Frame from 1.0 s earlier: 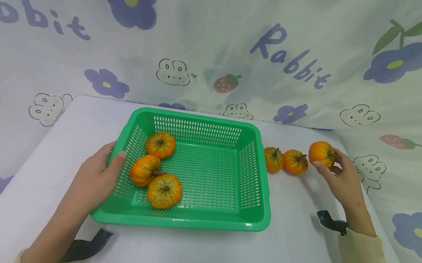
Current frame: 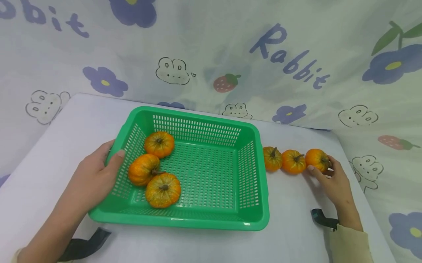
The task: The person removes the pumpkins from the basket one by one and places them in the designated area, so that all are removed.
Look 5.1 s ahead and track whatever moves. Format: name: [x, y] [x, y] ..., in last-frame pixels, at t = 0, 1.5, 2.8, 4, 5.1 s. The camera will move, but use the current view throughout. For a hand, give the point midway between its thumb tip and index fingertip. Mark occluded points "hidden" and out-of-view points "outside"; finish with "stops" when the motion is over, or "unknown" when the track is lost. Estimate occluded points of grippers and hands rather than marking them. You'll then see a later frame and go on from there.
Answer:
small orange pumpkin: [317, 161] [313, 163] [309, 164] stops
right hand: [315, 161] [311, 163] [240, 157] [141, 195] [157, 188]

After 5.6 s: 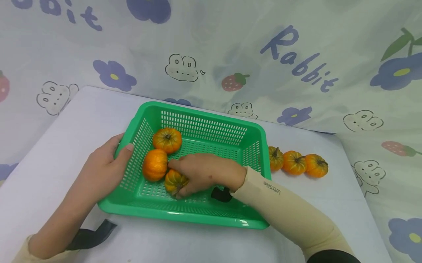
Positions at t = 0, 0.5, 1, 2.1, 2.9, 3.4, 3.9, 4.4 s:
yellow-orange pumpkin with green streaks: [177, 183] [176, 178] [176, 171] [181, 164] [238, 178] [278, 187] [296, 188] [286, 191]
right hand: [167, 188] [164, 180] [161, 176] [166, 166] [223, 175] [266, 178] [285, 182] [276, 186]

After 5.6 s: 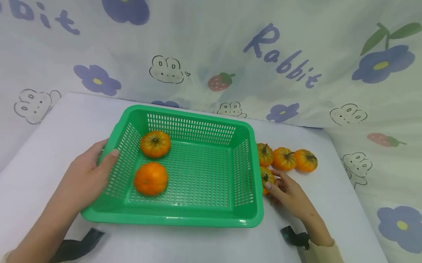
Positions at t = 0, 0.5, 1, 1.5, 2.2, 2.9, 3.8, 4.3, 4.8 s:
bright orange pumpkin with a stem: [151, 179] [151, 179] [151, 179] [151, 179] [151, 179] [151, 179] [146, 185] [153, 189] [156, 187]
right hand: [261, 179] [260, 184] [259, 184] [258, 183] [271, 180] [238, 172] [133, 193] [140, 192] [142, 188]

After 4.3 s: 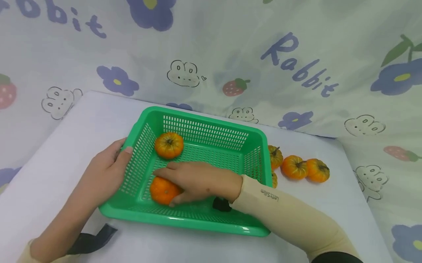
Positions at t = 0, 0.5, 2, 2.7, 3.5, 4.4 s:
bright orange pumpkin with a stem: [166, 189] [168, 188] [169, 174] [166, 173] [168, 179] [166, 181]
right hand: [153, 191] [156, 188] [163, 170] [161, 169] [165, 171] [163, 173]

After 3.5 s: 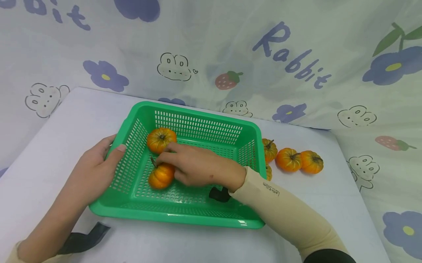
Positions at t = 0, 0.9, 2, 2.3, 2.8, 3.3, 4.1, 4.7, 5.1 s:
bright orange pumpkin with a stem: [162, 175] [159, 178] [163, 185] [164, 188] [166, 189] [166, 189] [167, 187] [168, 186] [169, 181]
right hand: [158, 168] [156, 170] [155, 173] [153, 182] [156, 187] [157, 190] [160, 188] [161, 187] [160, 182]

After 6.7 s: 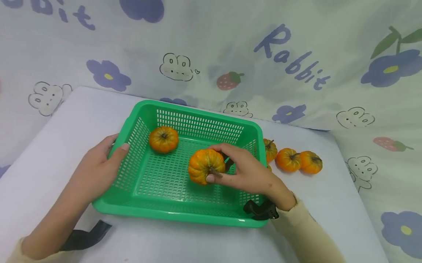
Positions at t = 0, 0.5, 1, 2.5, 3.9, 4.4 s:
bright orange pumpkin with a stem: [206, 167] [234, 158] [279, 172] [284, 178] stops
right hand: [199, 166] [229, 157] [275, 170] [284, 176] stops

